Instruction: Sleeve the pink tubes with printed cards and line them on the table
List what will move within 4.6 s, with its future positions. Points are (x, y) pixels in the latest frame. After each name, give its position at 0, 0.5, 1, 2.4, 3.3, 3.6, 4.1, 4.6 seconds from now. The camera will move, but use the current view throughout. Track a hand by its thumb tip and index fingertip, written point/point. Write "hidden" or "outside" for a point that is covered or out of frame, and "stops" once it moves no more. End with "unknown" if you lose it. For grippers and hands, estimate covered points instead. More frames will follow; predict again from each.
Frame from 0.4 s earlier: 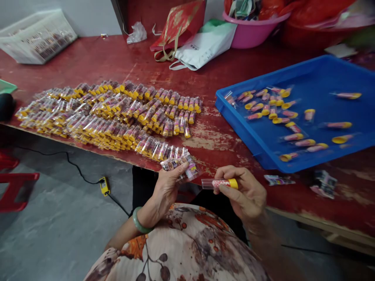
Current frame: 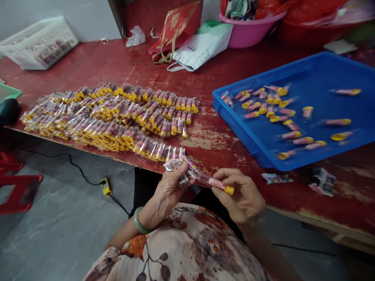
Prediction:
stack of printed card sleeves: (176, 165) (177, 165) (182, 170) (184, 174) (183, 173) (183, 174) (182, 174) (178, 170)
pink tube with yellow cap: (216, 183) (202, 181) (200, 173) (202, 174) (201, 172) (201, 173) (200, 172) (197, 170)
left hand: (189, 163)/(185, 161) (190, 165)/(189, 164) (199, 175)/(195, 171) (201, 176)/(201, 172) (200, 176)/(199, 172) (199, 177)/(198, 173) (199, 176)/(198, 174) (196, 171)/(195, 169)
right hand: (216, 188)/(224, 185) (200, 192)/(204, 183) (204, 185)/(207, 178) (209, 188)/(204, 184) (206, 185)/(203, 184) (206, 185)/(203, 184) (205, 186)/(201, 182) (204, 182)/(202, 176)

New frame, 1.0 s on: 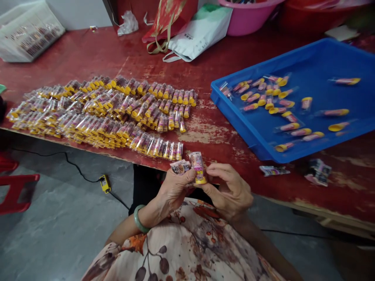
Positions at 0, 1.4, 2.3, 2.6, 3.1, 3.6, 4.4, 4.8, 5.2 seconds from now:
stack of printed card sleeves: (180, 166) (182, 170) (181, 169) (181, 170) (180, 170) (176, 166) (151, 163) (156, 164) (171, 162)
pink tube with yellow cap: (198, 169) (200, 169) (199, 167) (199, 168) (199, 168) (195, 165) (189, 98) (193, 94) (193, 94)
left hand: (198, 171)/(194, 166) (200, 172)/(199, 167) (199, 172)/(198, 168) (198, 172)/(197, 169) (198, 171)/(196, 169) (194, 167)/(194, 165) (155, 154)/(161, 154) (160, 156)/(167, 156) (181, 156)/(183, 157)
right hand: (202, 180)/(206, 174) (208, 183)/(202, 179) (204, 180)/(201, 180) (204, 180)/(202, 180) (204, 181)/(200, 178) (203, 178)/(201, 172) (170, 80)/(174, 84) unknown

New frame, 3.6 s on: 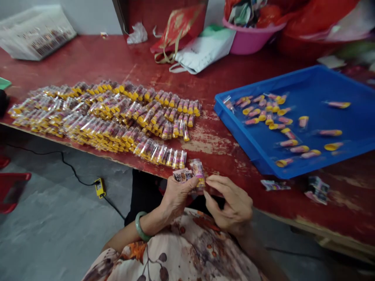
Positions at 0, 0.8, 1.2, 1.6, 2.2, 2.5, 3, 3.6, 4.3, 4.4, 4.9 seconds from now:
stack of printed card sleeves: (182, 175) (156, 170) (161, 171) (177, 170) (195, 164) (220, 180) (229, 196) (234, 177) (247, 176) (249, 180) (263, 187)
pink tube with yellow cap: (199, 174) (194, 108) (198, 104) stops
pink tube with yellow cap: hidden hidden hidden (264, 117) (265, 149) (240, 216) (266, 237) (279, 217) (275, 221) (281, 227) (332, 246)
left hand: (201, 177)/(199, 175) (161, 160)/(166, 161) (166, 163)/(172, 164) (187, 164)/(188, 165) (208, 163)/(200, 156) (239, 188)/(229, 180) (250, 209)/(235, 195) (254, 181)/(240, 177) (259, 185)/(251, 179) (266, 191)/(255, 180) (287, 198)/(267, 196)
right hand: (209, 188)/(208, 182) (178, 90)/(182, 93) unknown

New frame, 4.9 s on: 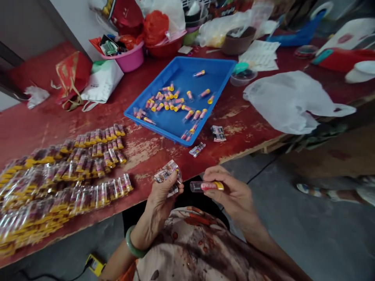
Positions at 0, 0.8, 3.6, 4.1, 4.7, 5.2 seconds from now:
stack of printed card sleeves: (168, 174) (166, 176) hidden (180, 181) (171, 190) (166, 194)
pink tube with yellow cap: (208, 187) (197, 183) (199, 180) (199, 188) (185, 189) (178, 192)
right hand: (208, 189)/(207, 183) (197, 183)/(195, 179) (192, 188)/(198, 174) (197, 205)/(202, 180) (196, 201)/(191, 193) (188, 203)/(182, 199)

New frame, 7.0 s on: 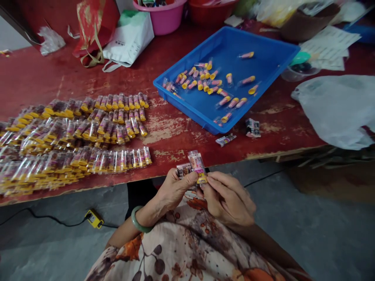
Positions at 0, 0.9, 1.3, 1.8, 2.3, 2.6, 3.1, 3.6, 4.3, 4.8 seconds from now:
stack of printed card sleeves: (184, 169) (173, 182) (148, 178) (125, 177) (137, 168) (144, 166) (148, 162) (147, 161) (153, 157) (168, 159)
pink tube with yellow cap: (198, 168) (188, 166) (168, 163) (140, 104) (147, 102) stops
pink tube with yellow cap: hidden hidden hidden hidden (189, 85) (197, 89) (213, 86) (184, 166) (186, 158) (185, 155)
left hand: (199, 174)/(203, 181) (195, 188)/(186, 191) (160, 179)/(162, 175) (127, 170)/(137, 169) (140, 160)/(147, 161) (148, 161)/(154, 160) (158, 160)/(153, 154) (162, 159)/(159, 160) (164, 157)/(162, 153) (181, 162)/(178, 156)
right hand: (206, 181)/(206, 180) (182, 173)/(184, 171) (153, 165)/(156, 160) (117, 91)/(123, 97) (189, 80)/(191, 82) (191, 94)/(193, 89) (205, 96)/(207, 88) (178, 163)/(174, 157) (175, 157)/(175, 150) (181, 159)/(181, 150)

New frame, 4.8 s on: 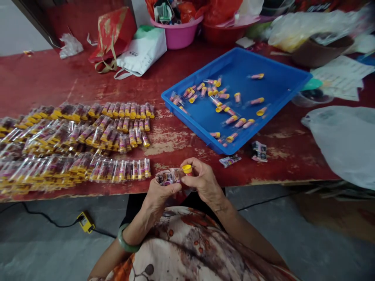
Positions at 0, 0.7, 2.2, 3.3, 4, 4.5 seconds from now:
stack of printed card sleeves: (169, 177) (160, 172) (159, 173) (165, 182) stops
pink tube with yellow cap: (187, 175) (199, 186) (187, 189) (181, 181) stops
left hand: (183, 184)/(180, 174) (169, 171)/(166, 168) (170, 169)/(167, 173) (180, 189)/(180, 184) (183, 195)/(183, 193) (181, 192)/(184, 191)
right hand: (183, 179)/(183, 169) (200, 181)/(198, 173) (184, 192)/(190, 189) (183, 192)/(191, 181) (191, 194)/(186, 189) (189, 195)/(187, 188)

